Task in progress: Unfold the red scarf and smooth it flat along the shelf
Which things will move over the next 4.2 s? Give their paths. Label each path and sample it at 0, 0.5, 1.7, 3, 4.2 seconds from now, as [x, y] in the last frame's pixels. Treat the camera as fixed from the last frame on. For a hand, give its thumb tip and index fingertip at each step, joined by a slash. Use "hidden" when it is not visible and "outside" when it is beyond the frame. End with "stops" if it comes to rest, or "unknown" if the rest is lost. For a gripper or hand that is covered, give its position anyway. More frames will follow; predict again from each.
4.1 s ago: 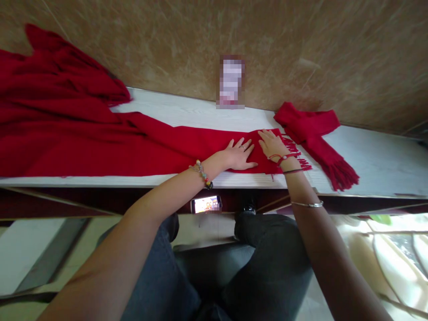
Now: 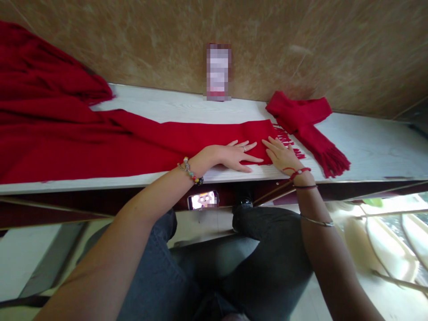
left hand: [251, 172]/[259, 163] [252, 173]/[258, 161] [252, 173]/[260, 161] [251, 173]/[258, 161] [234, 172]/[241, 153]
right hand: [269, 150]/[262, 141] [264, 139]/[259, 127] [265, 128]/[261, 114] [278, 139]/[275, 128] [262, 146]/[257, 138]

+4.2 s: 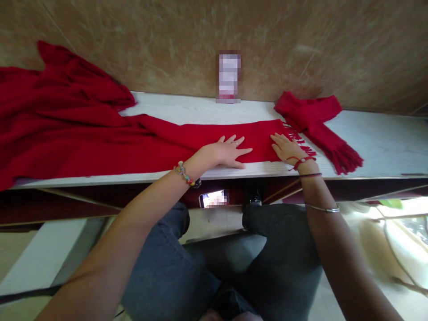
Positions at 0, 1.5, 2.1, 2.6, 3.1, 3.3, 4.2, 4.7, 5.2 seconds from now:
left hand: [246, 168]/[252, 151] [196, 155]/[206, 147] [219, 147]/[223, 146] [217, 154]/[222, 153] [211, 152]/[215, 152] [211, 150]/[215, 150] [229, 157]/[233, 159] [241, 168]/[250, 162] [241, 171]/[248, 162]
right hand: [271, 144]/[267, 137] [255, 159]/[243, 146] [263, 157]/[257, 152] [265, 154]/[260, 158] [257, 153]/[254, 153] [256, 152]/[256, 154] [262, 156]/[257, 160] [265, 157]/[260, 161] [261, 158]/[255, 161]

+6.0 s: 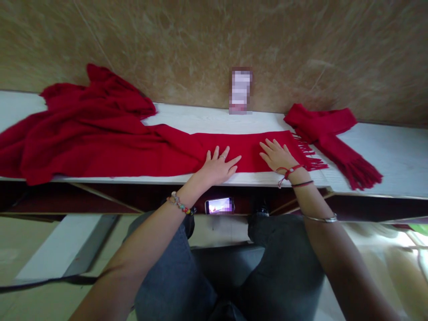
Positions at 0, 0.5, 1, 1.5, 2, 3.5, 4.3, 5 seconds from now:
left hand: [238, 167]/[239, 157] [196, 163]/[206, 162] [199, 165]/[204, 167] [171, 161]/[176, 160] [193, 167]/[199, 164] [187, 155]/[196, 155] [192, 159]/[198, 158] [189, 154]/[195, 154]
right hand: [258, 154]/[256, 144] [235, 163]/[230, 152] [221, 173]/[215, 162] [223, 172]/[215, 163] [224, 172]/[215, 167] [218, 165]/[213, 153] [214, 170]/[210, 162] [217, 168]/[212, 159]

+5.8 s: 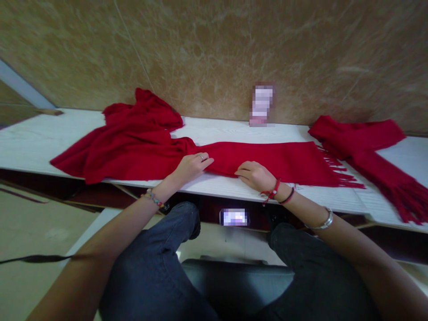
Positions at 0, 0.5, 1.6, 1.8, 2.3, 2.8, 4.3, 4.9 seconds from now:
left hand: [207, 164]/[212, 161] [211, 168]/[214, 167] [212, 172]/[220, 172] [207, 172]/[223, 173] [222, 175]/[222, 177] [225, 169]/[224, 167] [240, 175]/[232, 155] [233, 169]/[232, 155]
right hand: [238, 174]/[234, 175] [240, 174]/[231, 172] [242, 175]/[230, 172] [242, 177]/[230, 174] [240, 174]/[232, 170] [244, 172]/[238, 163] [252, 167]/[247, 158] [252, 168]/[249, 157]

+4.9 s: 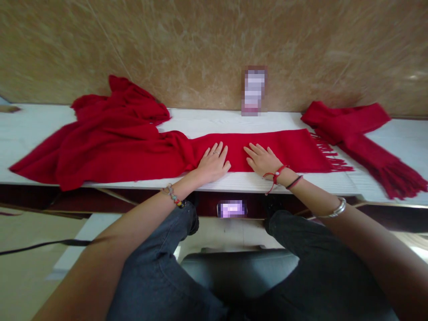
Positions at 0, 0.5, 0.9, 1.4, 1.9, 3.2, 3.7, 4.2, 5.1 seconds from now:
left hand: [228, 162]/[226, 147] [228, 162]/[226, 148] [239, 147]/[235, 135] [244, 150]/[239, 139] [244, 150]/[239, 139] [244, 150]/[239, 139] [244, 150]/[240, 139] [166, 143]/[183, 137] unknown
right hand: [248, 159]/[244, 149] [293, 153]/[291, 143] [261, 145]/[260, 134] [279, 140]/[276, 134] [278, 140]/[277, 130] [275, 156]/[270, 146] [263, 139]/[264, 130] [232, 148]/[229, 139] [233, 147]/[230, 140]

